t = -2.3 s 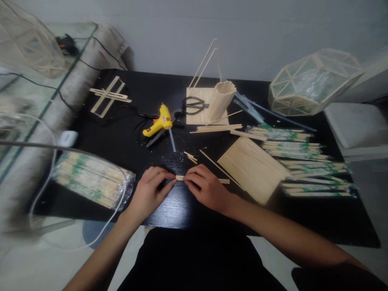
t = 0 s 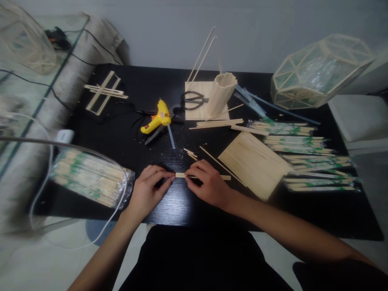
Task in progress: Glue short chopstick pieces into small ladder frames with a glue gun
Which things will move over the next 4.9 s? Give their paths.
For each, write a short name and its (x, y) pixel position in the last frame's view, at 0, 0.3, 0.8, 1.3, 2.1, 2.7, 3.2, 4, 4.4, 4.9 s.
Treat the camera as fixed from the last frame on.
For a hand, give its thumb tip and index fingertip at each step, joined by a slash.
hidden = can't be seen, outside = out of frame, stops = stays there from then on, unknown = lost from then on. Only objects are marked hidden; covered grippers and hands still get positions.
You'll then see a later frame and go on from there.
yellow hot glue gun: (160, 118) (160, 118) (160, 118) (159, 117) (159, 116) (147, 166) (149, 170) (151, 171) (155, 172) (161, 172)
left hand: (172, 177)/(174, 177) (173, 177)/(175, 178) (169, 175)/(171, 175) (151, 135)/(152, 124) (157, 124)/(155, 114) (151, 175)/(143, 177) (154, 178)/(141, 183) (155, 178)/(145, 182) (160, 178)/(147, 182) (165, 179)/(153, 182)
right hand: (188, 176)/(185, 178) (188, 175)/(185, 179) (188, 175)/(185, 179) (188, 176)/(185, 179) (188, 176)/(185, 179) (191, 177)/(186, 169) stops

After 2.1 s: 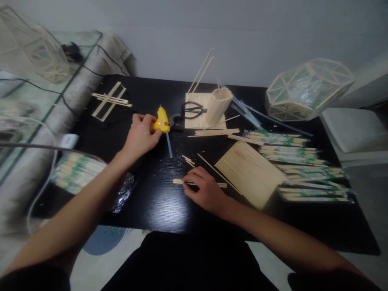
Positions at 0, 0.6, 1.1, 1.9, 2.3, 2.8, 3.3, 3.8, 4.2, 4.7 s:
yellow hot glue gun: (161, 123) (147, 171) (149, 175) (151, 176) (155, 177) (160, 177) (162, 177) (162, 178) (158, 179) (162, 179)
left hand: (158, 131)/(157, 122) (149, 180)/(142, 182) (152, 183)/(139, 187) (153, 183)/(143, 187) (158, 183)/(145, 187) (163, 184)/(152, 187) (164, 185)/(154, 187) (165, 184)/(156, 186) (160, 184)/(149, 189) (164, 185)/(154, 188)
right hand: (186, 182)/(182, 185) (188, 183)/(184, 175) stops

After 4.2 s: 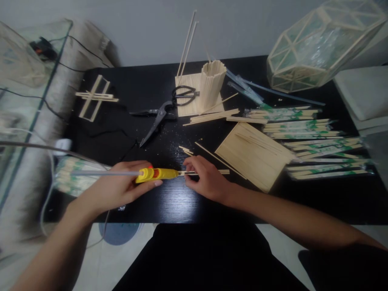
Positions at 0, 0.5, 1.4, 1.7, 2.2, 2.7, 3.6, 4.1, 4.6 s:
left hand: (158, 179)/(148, 185) (162, 179)/(152, 184) (163, 182)/(157, 183) (161, 182)/(151, 185) (161, 181)/(153, 184) (153, 181)/(143, 186) (155, 181)/(145, 185) (154, 181)/(146, 186) (163, 181)/(153, 185)

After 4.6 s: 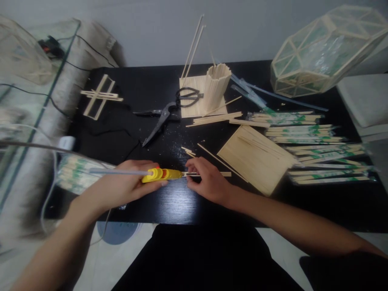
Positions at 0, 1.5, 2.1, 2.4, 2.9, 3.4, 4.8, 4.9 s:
yellow hot glue gun: (161, 174) (153, 171) (163, 172) (156, 169) (150, 116) (164, 117) (161, 120) (161, 120)
left hand: (165, 181)/(155, 184) (156, 179)/(148, 182) (165, 180)/(155, 183) (160, 178)/(152, 181) (148, 127)/(148, 119) (154, 130)/(158, 114) (174, 176)/(178, 175) (174, 176)/(178, 175)
right hand: (191, 175)/(185, 169) (190, 175)/(185, 170) (190, 176)/(186, 170) (190, 175)/(185, 169) (190, 175)/(185, 172) (189, 175)/(185, 178) stops

